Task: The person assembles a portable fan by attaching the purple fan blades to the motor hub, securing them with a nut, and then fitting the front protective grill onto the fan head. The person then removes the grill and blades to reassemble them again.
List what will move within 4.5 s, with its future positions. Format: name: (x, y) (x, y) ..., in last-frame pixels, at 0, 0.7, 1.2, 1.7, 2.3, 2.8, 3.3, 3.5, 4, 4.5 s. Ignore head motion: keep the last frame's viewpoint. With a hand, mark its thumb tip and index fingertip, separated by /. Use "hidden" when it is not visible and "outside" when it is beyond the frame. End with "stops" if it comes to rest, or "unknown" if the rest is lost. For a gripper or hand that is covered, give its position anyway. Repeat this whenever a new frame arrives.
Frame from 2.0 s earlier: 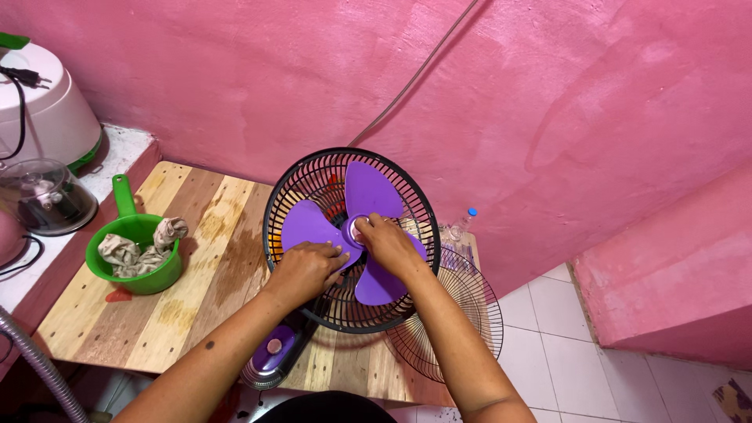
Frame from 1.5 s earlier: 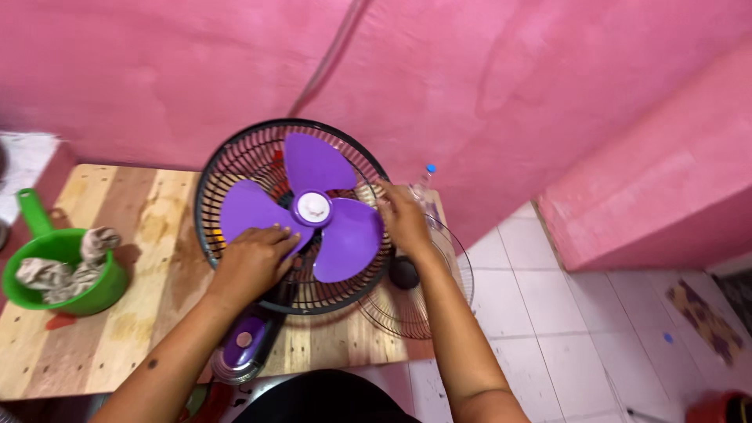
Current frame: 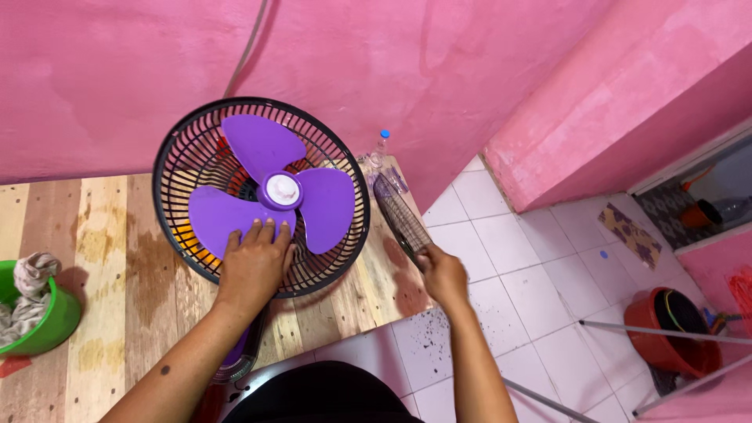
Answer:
black fan with purple blades: (263, 197) (262, 208) (254, 210) (261, 212) (278, 211) stops
round black wire front grill: (399, 219) (418, 134) (338, 163) (312, 195) (293, 185) (292, 187) (289, 188) stops
left hand: (291, 249)/(283, 225) (291, 253)/(277, 232) (214, 225)/(199, 198) (215, 234)/(181, 208) (228, 230)/(172, 210) (163, 237)/(144, 222) (161, 240)/(150, 222) (160, 242)/(149, 223) (154, 240)/(146, 223) (153, 238)/(148, 221)
right hand: (418, 257)/(418, 256) (559, 189)/(552, 184) (452, 169)/(444, 171) (392, 145)/(384, 148) (340, 130)/(341, 130) (336, 133)/(334, 130) (332, 126)/(332, 120) (336, 112)/(343, 122) (339, 115)/(334, 125) (338, 118)/(334, 127)

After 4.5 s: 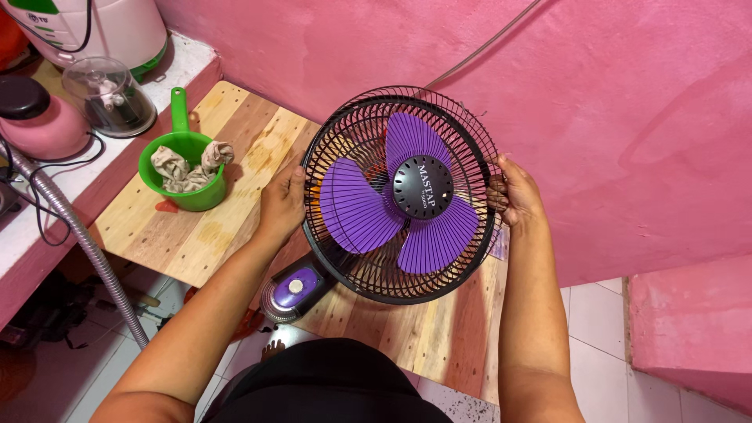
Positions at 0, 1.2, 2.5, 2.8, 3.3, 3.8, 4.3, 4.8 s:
right hand: (500, 155)/(490, 161) (497, 160)/(487, 165) (492, 166)/(491, 166) (493, 167)/(487, 174) (479, 174)/(496, 167) (480, 175)/(495, 163) (477, 172)/(490, 164) (485, 187)/(484, 167)

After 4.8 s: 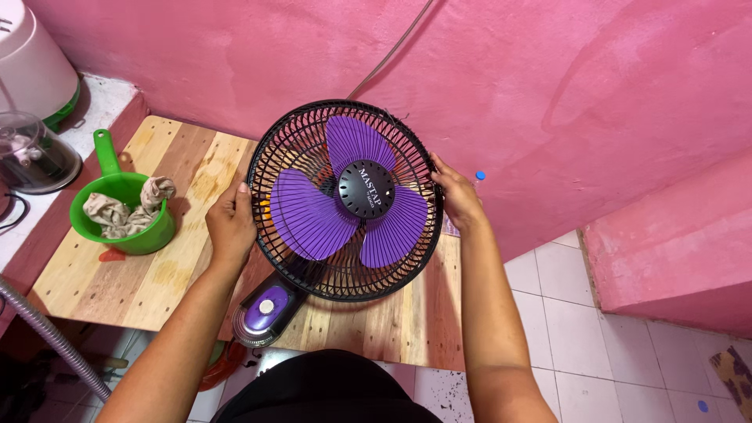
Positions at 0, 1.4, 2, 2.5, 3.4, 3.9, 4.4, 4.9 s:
black fan with purple blades: (345, 202) (347, 206) (349, 211) stops
round black wire front grill: (365, 189) (367, 189) (369, 198) stops
left hand: (244, 186)/(247, 176) (246, 191)/(246, 181) (247, 190)/(247, 179) (247, 190)/(249, 179) (247, 190)/(248, 182) (301, 101)/(303, 121) (325, 125)/(314, 137) (311, 113)/(314, 129)
right hand: (433, 172)/(429, 153) (437, 144)/(424, 158) (418, 144)/(411, 147) (396, 128)/(391, 128) (397, 130)/(393, 134) (397, 130)/(393, 132) (397, 134)/(393, 135) (395, 114)/(393, 130)

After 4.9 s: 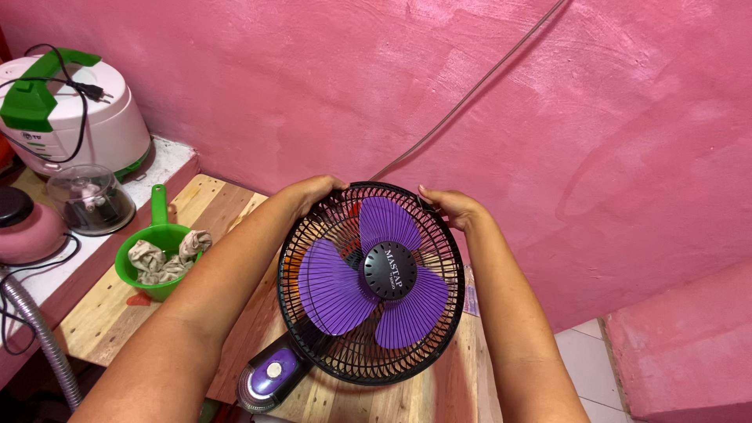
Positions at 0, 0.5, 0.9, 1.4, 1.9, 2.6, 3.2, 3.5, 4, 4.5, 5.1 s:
left hand: (346, 185)/(348, 199) (347, 188)/(350, 195) (344, 186)/(349, 194) (367, 183)/(368, 199) (370, 185)/(369, 196) (381, 197)/(372, 191) (342, 177)/(347, 197) (340, 194)/(346, 213) (332, 193)/(343, 210) (329, 193)/(343, 212) (332, 202)/(341, 214)
right hand: (421, 191)/(418, 204) (411, 194)/(408, 200) (412, 191)/(407, 198) (409, 191)/(404, 202) (409, 195)/(409, 201) (411, 193)/(411, 199) (414, 191)/(411, 197) (414, 191)/(410, 197) (409, 186)/(405, 194) (368, 181)/(383, 187) (364, 186)/(376, 187)

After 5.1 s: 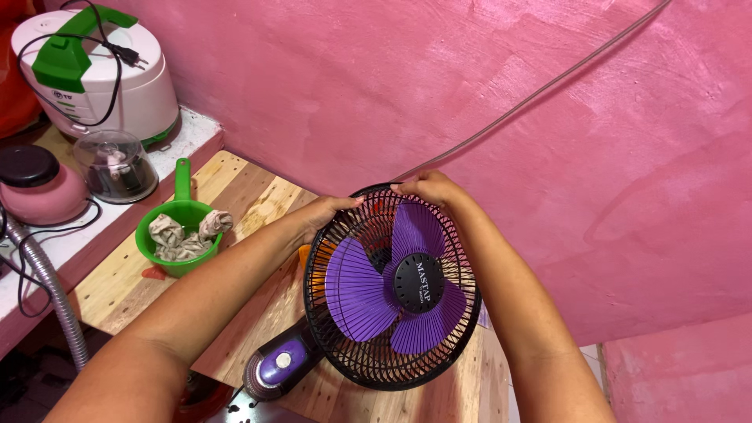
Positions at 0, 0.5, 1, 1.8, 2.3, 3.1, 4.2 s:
black fan with purple blades: (391, 286) (390, 283) (385, 281) (377, 290) (377, 292) (374, 293) (381, 293)
round black wire front grill: (418, 283) (415, 276) (409, 274) (403, 283) (400, 285) (396, 290) (404, 285)
left hand: (360, 199)/(366, 213) (357, 195)/(368, 212) (394, 168)/(385, 181) (435, 197)/(428, 212) (432, 198)/(429, 211) (430, 201)/(424, 209) (439, 201)/(423, 204)
right hand: (393, 187)/(404, 189) (438, 185)/(443, 190) (454, 208)/(449, 215) (454, 213)/(448, 218) (454, 218)/(437, 217) (446, 213)/(446, 219) (458, 214)/(445, 218)

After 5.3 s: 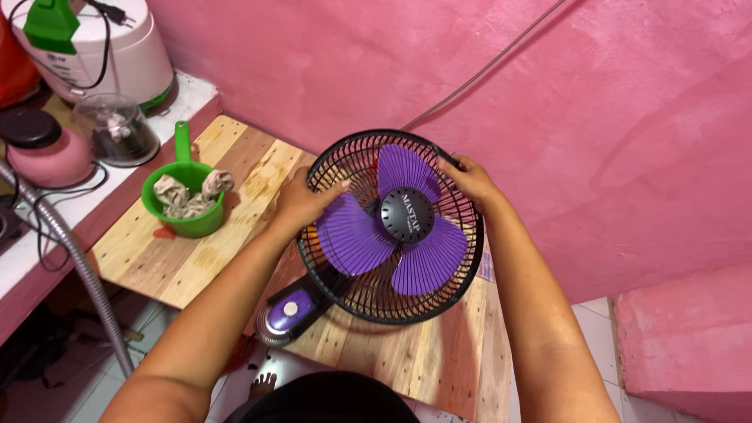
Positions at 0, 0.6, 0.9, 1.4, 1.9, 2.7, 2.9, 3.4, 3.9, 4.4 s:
black fan with purple blades: (390, 227) (392, 230) (390, 228) (390, 230) (390, 225) (398, 218) (399, 221) (396, 221) (384, 218) (363, 210)
round black wire front grill: (407, 215) (407, 217) (404, 215) (406, 217) (400, 217) (406, 211) (406, 212) (399, 208) (370, 184) (334, 165)
white blade nut: hidden hidden hidden hidden hidden hidden hidden hidden (387, 207) (363, 192)
left hand: (346, 187)/(310, 171) (347, 186)/(316, 168) (344, 188)/(316, 173) (345, 190)/(316, 173) (318, 187)/(311, 174) (299, 297)/(293, 273) (310, 319)/(294, 284) (344, 328)/(332, 292) (361, 285)/(351, 262) (355, 282)/(350, 262)
right hand: (439, 162)/(444, 159) (446, 281)/(434, 286) (404, 284)/(392, 281) (476, 263)/(457, 249) (464, 263)/(463, 255) (464, 261)/(470, 248) (466, 261)/(471, 249) (463, 259)/(471, 244) (433, 247)/(465, 236) (423, 258)/(466, 223)

